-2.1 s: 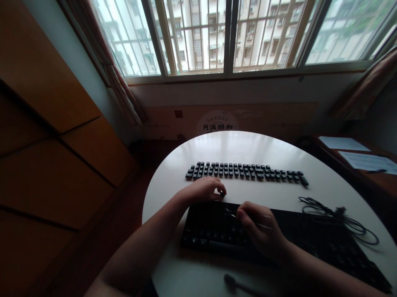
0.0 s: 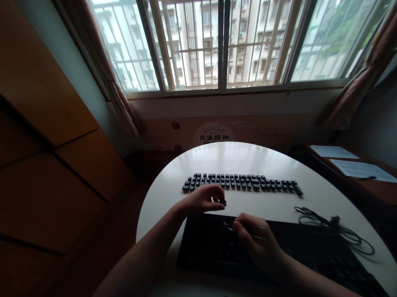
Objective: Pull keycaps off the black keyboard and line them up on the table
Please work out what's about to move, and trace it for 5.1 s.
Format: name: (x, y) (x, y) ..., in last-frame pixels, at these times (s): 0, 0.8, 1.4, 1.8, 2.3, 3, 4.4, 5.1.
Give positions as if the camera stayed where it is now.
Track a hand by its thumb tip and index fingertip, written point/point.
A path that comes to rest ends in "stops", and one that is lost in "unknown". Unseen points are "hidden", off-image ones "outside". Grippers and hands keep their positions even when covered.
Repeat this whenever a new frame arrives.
wire keycap puller: (232, 229) (231, 229) (230, 229) (230, 229) (230, 231) (232, 212) (235, 233) (234, 240)
black keycap: (224, 203) (201, 172) (211, 187) (211, 188) (211, 189) hidden (213, 189) (213, 189)
left hand: (225, 209)/(224, 201) (204, 175)/(201, 172) (213, 192)/(213, 188) (213, 192)/(213, 188) (212, 192)/(213, 189) (221, 198)/(222, 199) (229, 218)/(228, 215) (229, 218)/(227, 215)
right hand: (234, 224)/(239, 238) (234, 226)/(238, 240) (233, 227)/(238, 241) (233, 228)/(237, 241) (233, 227)/(237, 241) (237, 229)/(236, 226) (232, 239)/(241, 246) (233, 242)/(241, 249)

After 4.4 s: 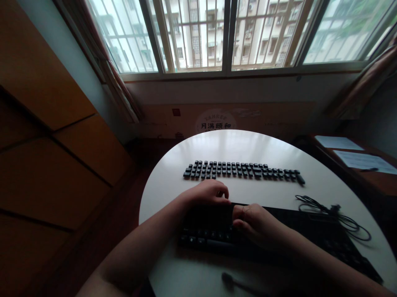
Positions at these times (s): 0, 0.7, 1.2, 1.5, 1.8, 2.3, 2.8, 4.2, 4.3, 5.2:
wire keycap puller: (234, 219) (234, 225) (238, 225) (247, 211) (242, 203) (236, 204) (248, 196) (241, 201) (240, 200) (239, 205)
black keycap: hidden hidden hidden (237, 213) (231, 202) (230, 198) (219, 172) (225, 161) (221, 166) (219, 175)
left hand: (229, 204)/(227, 202) (229, 205)/(227, 202) (229, 205)/(227, 201) (229, 205)/(227, 202) (230, 195)/(231, 198) (227, 202)/(230, 199) (220, 177)/(221, 173) (221, 165)/(223, 163) (218, 171)/(222, 168) (217, 178)/(221, 176)
right hand: (232, 224)/(240, 230) (233, 227)/(240, 233) (238, 230)/(240, 235) (257, 202)/(250, 216) (246, 205)/(244, 213) (238, 209)/(236, 214) (250, 198)/(248, 205) (242, 203)/(243, 209) (241, 202)/(241, 209) (241, 207)/(244, 215)

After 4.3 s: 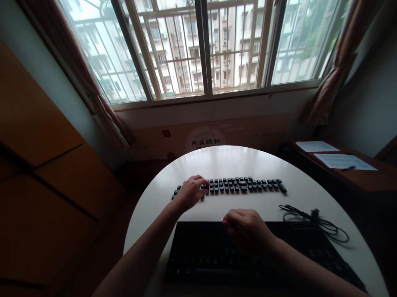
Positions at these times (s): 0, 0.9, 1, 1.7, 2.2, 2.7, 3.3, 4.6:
wire keycap puller: (225, 220) (225, 226) (225, 226) (225, 226) (229, 231) (227, 234) (226, 230) (224, 231)
black keycap: (206, 187) (207, 195) stops
left hand: (206, 191)/(210, 188) (207, 198)/(210, 196) (207, 198)/(210, 195) (205, 199)/(205, 195) (220, 216)/(212, 217) (223, 232)/(220, 225) (224, 230)/(227, 228) (219, 230)/(217, 224)
right hand: (226, 223)/(228, 229) (226, 228)/(230, 237) (226, 228)/(230, 237) (228, 228)/(231, 237) (228, 231)/(243, 245) (226, 236)/(237, 248) (226, 238)/(237, 249) (222, 231)/(232, 244)

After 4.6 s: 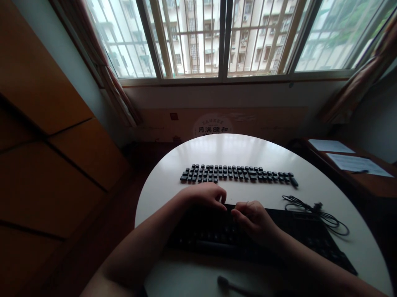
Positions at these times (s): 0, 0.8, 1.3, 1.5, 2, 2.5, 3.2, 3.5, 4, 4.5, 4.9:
wire keycap puller: (233, 213) (229, 225) (231, 228) (231, 227) (233, 225) (234, 225) (239, 213) (237, 211) (238, 208) (240, 209) (238, 206)
black keycap: hidden hidden hidden hidden hidden hidden (229, 213) (230, 209) (228, 206) (226, 190) (229, 188)
left hand: (225, 211)/(223, 206) (226, 213)/(223, 206) (225, 211)/(222, 206) (225, 211)/(222, 206) (225, 211)/(222, 206) (225, 211)/(222, 206) (224, 209)/(226, 204) (227, 214)/(233, 211) (224, 211)/(231, 211) (225, 194)/(228, 196) (227, 187)/(230, 193)
right hand: (231, 212)/(240, 225) (226, 226)/(243, 234) (230, 225)/(246, 238) (231, 223)/(248, 236) (232, 221)/(249, 234) (233, 220)/(250, 234) (241, 205)/(245, 221) (240, 207)/(243, 220) (242, 202)/(249, 219) (249, 201)/(247, 219) (251, 199)/(244, 214)

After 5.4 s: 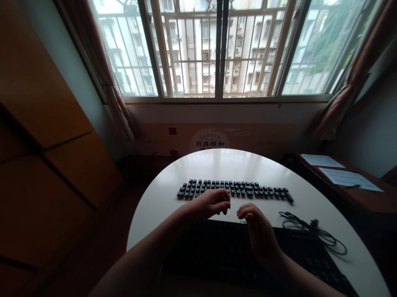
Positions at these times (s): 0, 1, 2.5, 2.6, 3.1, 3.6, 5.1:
black keycap: (228, 206) (231, 212) (230, 215) (229, 215) (229, 216) (231, 215) (227, 216)
left hand: (231, 207)/(228, 207) (234, 217)/(229, 208) (218, 200)/(225, 199) (214, 198)/(220, 194) (205, 198)/(211, 196) (213, 193)/(218, 198) (201, 180)/(200, 188)
right hand: (249, 214)/(241, 222) (234, 219)/(234, 215) (232, 221)/(232, 218) (232, 221)/(231, 219) (232, 222)/(232, 220) (233, 222)/(232, 219) (230, 220)/(226, 220)

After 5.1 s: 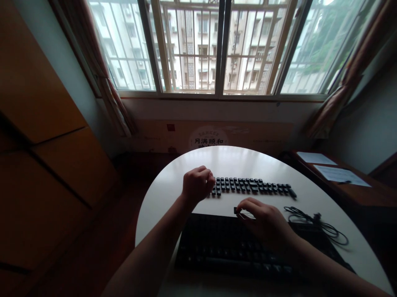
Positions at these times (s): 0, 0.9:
black keycap: (236, 210) (225, 193)
right hand: (240, 214)/(236, 215) (228, 195)/(226, 195)

